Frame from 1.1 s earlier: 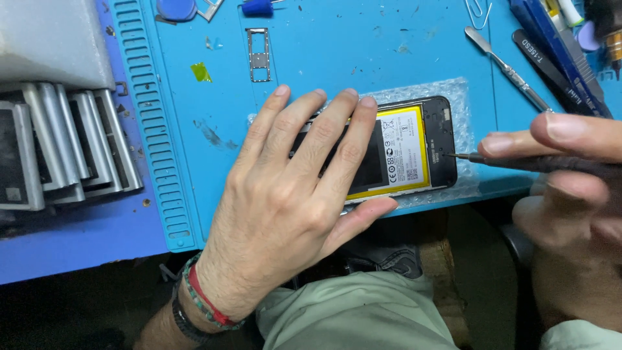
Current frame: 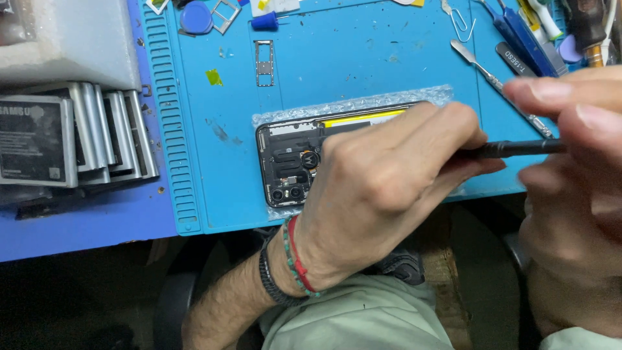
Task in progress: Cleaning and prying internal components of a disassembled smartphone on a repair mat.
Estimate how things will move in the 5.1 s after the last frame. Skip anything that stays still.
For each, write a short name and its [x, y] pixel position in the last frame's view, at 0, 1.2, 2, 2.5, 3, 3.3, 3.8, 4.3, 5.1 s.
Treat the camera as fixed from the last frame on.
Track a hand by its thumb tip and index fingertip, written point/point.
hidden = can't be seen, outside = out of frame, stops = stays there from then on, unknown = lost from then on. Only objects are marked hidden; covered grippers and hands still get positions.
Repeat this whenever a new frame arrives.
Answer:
dark precision screwdriver: [525, 148] [522, 145] [525, 150] [519, 143] hidden hidden hidden [534, 150] [571, 106]
silver metal spudger: [499, 86] [499, 86] [499, 86] [499, 86] [499, 86] [499, 86] [499, 86] [499, 86] [518, 45]
left hand: [490, 154]/[469, 149] [379, 187]/[336, 111] [382, 186]/[335, 111] [382, 187]/[337, 110] [379, 187]/[334, 111] stops
right hand: [575, 155]/[579, 121] [584, 147]/[548, 105] [592, 148]/[565, 106] [562, 140]/[556, 99] [566, 176]/[518, 127] [474, 170]/[430, 140] [440, 161]/[433, 147] [509, 107]/[492, 115] [557, 37]/[550, 22]

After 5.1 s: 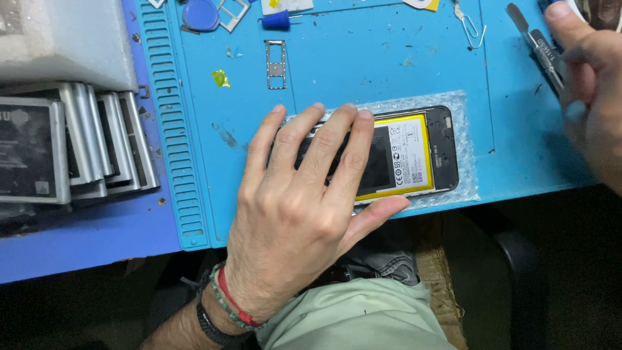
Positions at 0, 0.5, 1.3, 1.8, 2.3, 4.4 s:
dark precision screwdriver: [575, 112] [583, 104] [592, 139] [599, 197] outside [561, 135]
black ESD tweezers: [550, 58] [562, 55] stops
right hand: [563, 45]/[557, 30] [557, 64]/[547, 28] [549, 85]/[547, 94] [542, 151]/[549, 176] [565, 97]/[566, 118] outside/[566, 118]

